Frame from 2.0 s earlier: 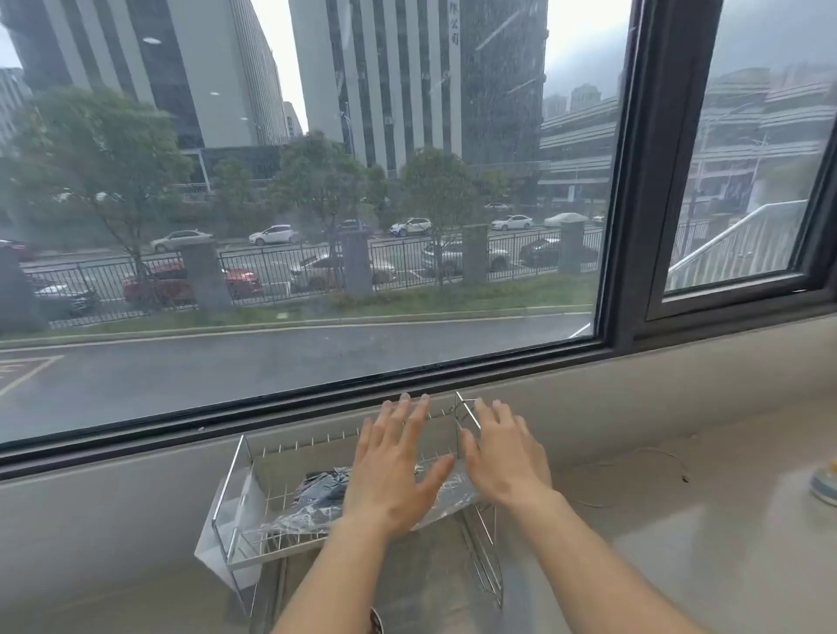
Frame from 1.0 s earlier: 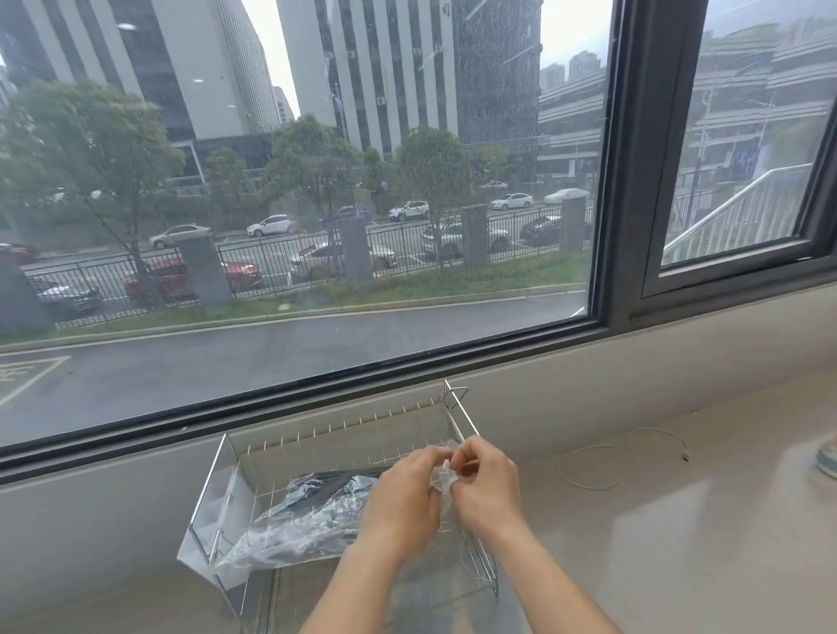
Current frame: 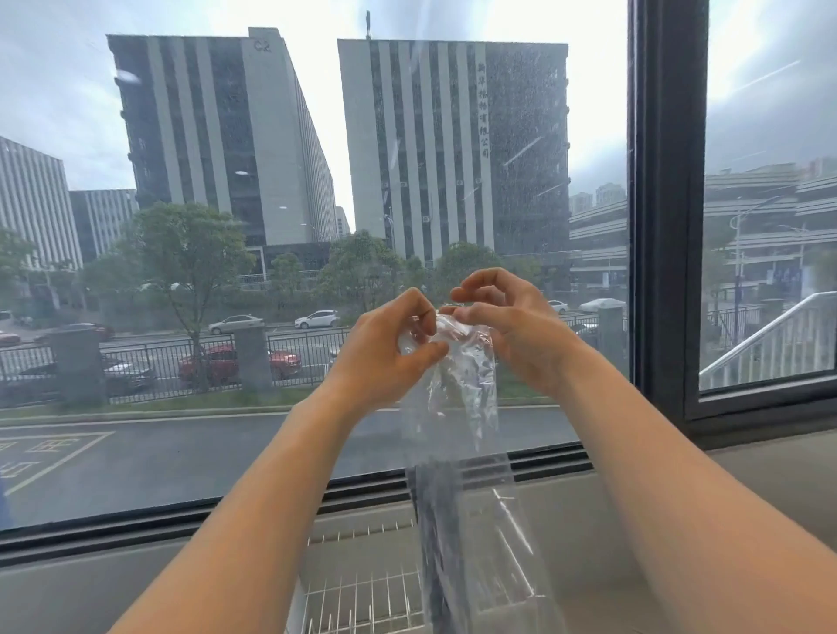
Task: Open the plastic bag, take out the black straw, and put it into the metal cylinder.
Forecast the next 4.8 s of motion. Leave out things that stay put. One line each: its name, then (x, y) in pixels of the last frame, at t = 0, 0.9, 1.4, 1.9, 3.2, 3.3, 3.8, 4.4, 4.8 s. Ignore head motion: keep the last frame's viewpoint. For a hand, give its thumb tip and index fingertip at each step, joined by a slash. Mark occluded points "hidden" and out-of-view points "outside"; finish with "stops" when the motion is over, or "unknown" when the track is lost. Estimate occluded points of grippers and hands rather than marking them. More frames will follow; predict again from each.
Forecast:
clear plastic bag: (468, 484) (431, 467) (442, 481) (456, 466) (363, 572) (356, 583) (360, 583) (382, 528) (586, 591)
bundle of black straws: (439, 549) (467, 593) (467, 573) (467, 551) (446, 569) (442, 585) outside stops
left hand: (449, 344)/(429, 335) (405, 394)/(387, 352) (412, 439)/(404, 373) (429, 421)/(425, 412) (326, 605)/(313, 576) (320, 622)/(308, 596) outside/(304, 611) (305, 568)/(299, 559) outside/(362, 626)
right hand: (454, 317)/(460, 297) (473, 394)/(464, 394) (470, 414)/(463, 411) (454, 617)/outside (393, 595)/(402, 587) (389, 612)/(398, 602) (389, 615)/(407, 587) (418, 560)/(425, 538) (605, 623)/(613, 623)

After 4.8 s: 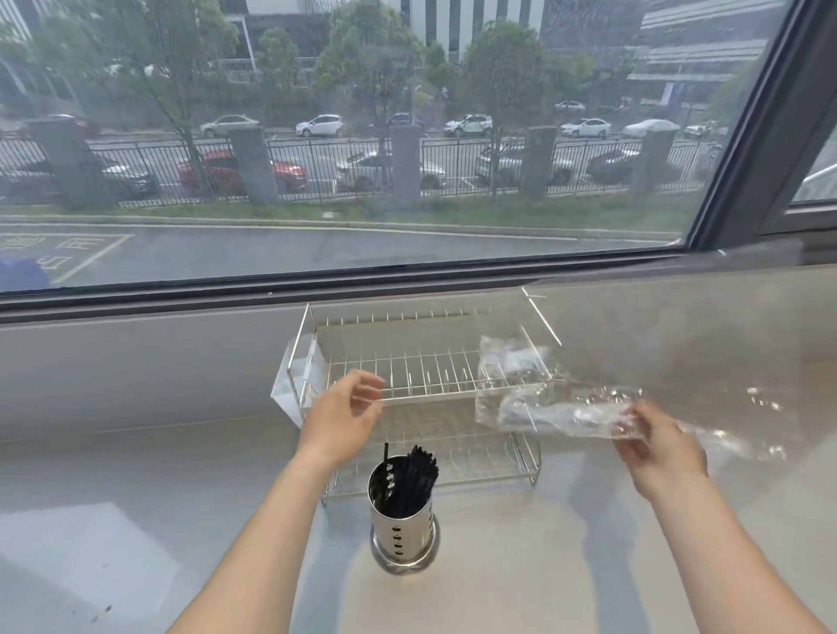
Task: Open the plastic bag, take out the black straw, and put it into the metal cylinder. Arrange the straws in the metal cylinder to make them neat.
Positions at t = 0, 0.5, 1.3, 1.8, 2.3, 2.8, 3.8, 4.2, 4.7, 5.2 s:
clear plastic bag: (641, 373) (583, 531) stops
single black straw: hidden hidden hidden hidden hidden hidden (423, 396) (413, 454) hidden hidden
left hand: (383, 404)/(386, 388) (387, 463)/(396, 436) (384, 455)/(387, 432) (375, 424)/(381, 420) (374, 408)/(365, 410) (414, 449)/(432, 441) (350, 385)/(351, 385) (376, 468)/(386, 446) (422, 450)/(435, 445) (399, 451)/(412, 426)
right hand: (628, 403)/(638, 403) (670, 555)/(607, 588) (432, 458)/(421, 451) (436, 459)/(423, 449) (474, 375)/(473, 374) (420, 471)/(416, 458) (464, 409)/(460, 392) (442, 409)/(437, 403) (438, 472)/(433, 465) (421, 469)/(416, 462)

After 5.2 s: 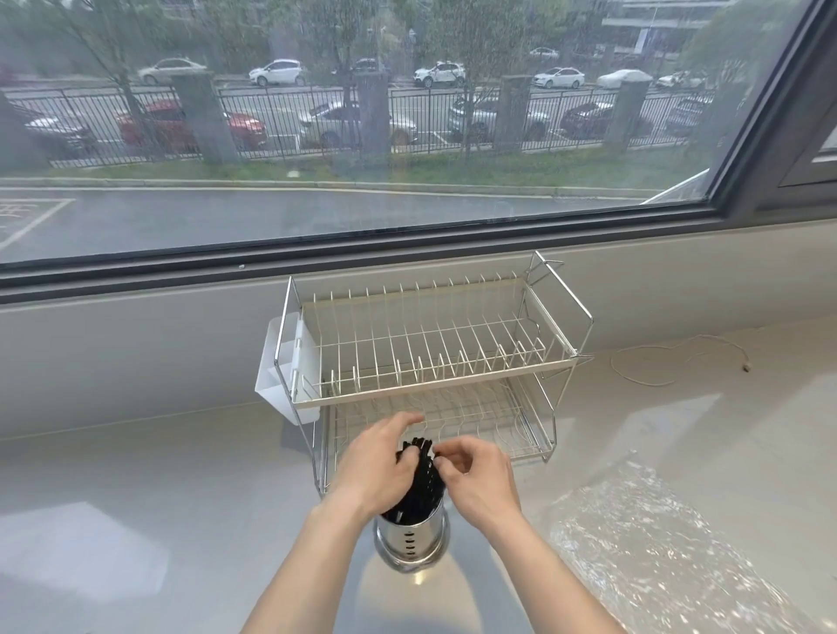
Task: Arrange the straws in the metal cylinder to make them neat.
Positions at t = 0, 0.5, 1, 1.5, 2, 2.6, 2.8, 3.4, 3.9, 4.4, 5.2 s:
single black straw: hidden (434, 473) (426, 380) hidden hidden hidden hidden hidden hidden hidden hidden
single black straw: hidden hidden hidden hidden hidden hidden (419, 433) (456, 392) hidden hidden hidden
left hand: (413, 446)/(424, 416) (399, 430)/(408, 427) (355, 375)/(353, 372) (394, 471)/(394, 432) (436, 446)/(447, 432) (433, 425)/(446, 416) (405, 394)/(411, 388) (408, 457)/(406, 451) (381, 453)/(389, 442) (414, 472)/(413, 427) (377, 453)/(395, 449)
right hand: (438, 463)/(431, 455) (452, 442)/(446, 445) (478, 382)/(480, 370) (425, 470)/(429, 450) (453, 457)/(439, 442) (445, 427)/(450, 415) (443, 450)/(437, 434) (495, 354)/(506, 340) (428, 457)/(420, 447) (435, 450)/(429, 436) (455, 443)/(448, 430)

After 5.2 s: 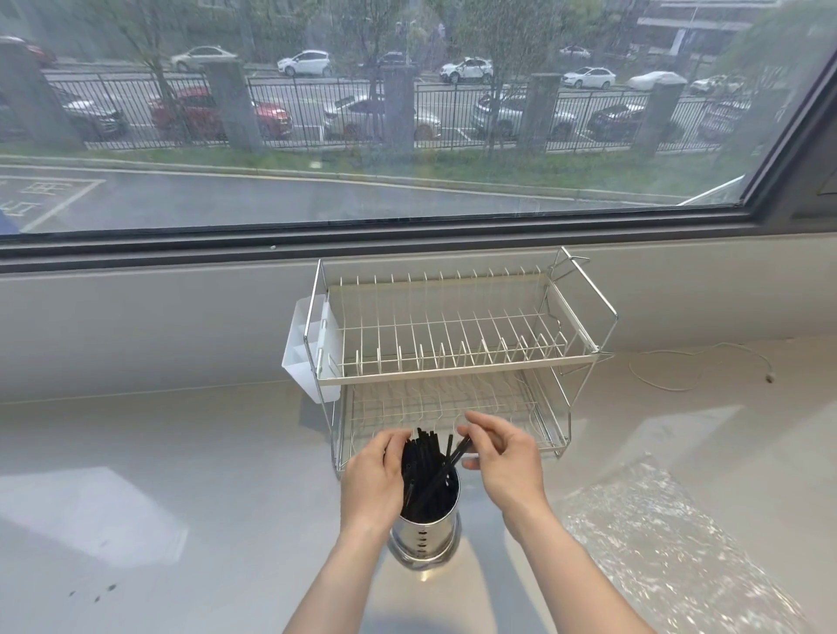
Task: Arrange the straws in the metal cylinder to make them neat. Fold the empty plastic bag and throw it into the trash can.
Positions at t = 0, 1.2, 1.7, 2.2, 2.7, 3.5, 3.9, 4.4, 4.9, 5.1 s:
clear plastic bag: (670, 552) (670, 552) (670, 552) (670, 552) (670, 552) (670, 552) (670, 552) (736, 579) outside outside
single black straw: (445, 471) (462, 382) hidden hidden hidden hidden hidden hidden hidden hidden
left hand: (397, 433)/(413, 431) (397, 420)/(395, 418) (413, 483)/(408, 438) (458, 480)/(435, 427) (422, 467)/(419, 448) (560, 452)/(558, 455) (639, 582)/(604, 579) (644, 507)/(649, 504) (663, 182)/(633, 198) (735, 75)/(588, 148)
right hand: (472, 430)/(466, 416) (513, 341)/(525, 331) (443, 464)/(441, 451) (470, 481)/(454, 477) (462, 464)/(452, 456) (632, 496)/(629, 492) (771, 565)/(773, 548) (779, 545)/(770, 548) outside outside

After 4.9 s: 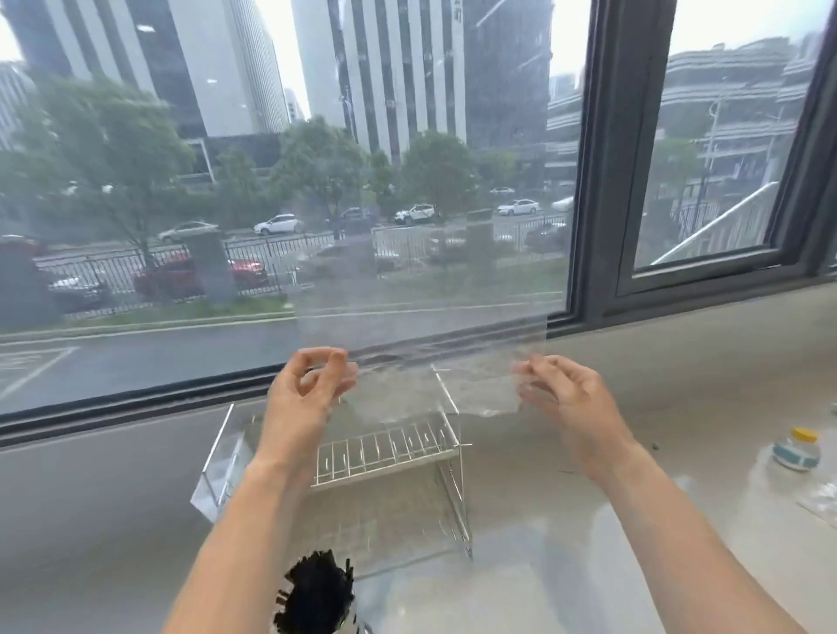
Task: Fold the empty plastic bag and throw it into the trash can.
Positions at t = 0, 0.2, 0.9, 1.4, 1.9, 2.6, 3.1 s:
clear plastic bag: (425, 307) (337, 276) (239, 405) (444, 593) outside outside outside
left hand: (344, 347)/(345, 353) (255, 338)/(242, 356) (216, 432)/(214, 423) (405, 517)/(375, 488) outside outside outside
right hand: (533, 361)/(517, 373) (489, 334)/(471, 337) (412, 415)/(456, 377) (584, 562)/(603, 534) outside outside outside

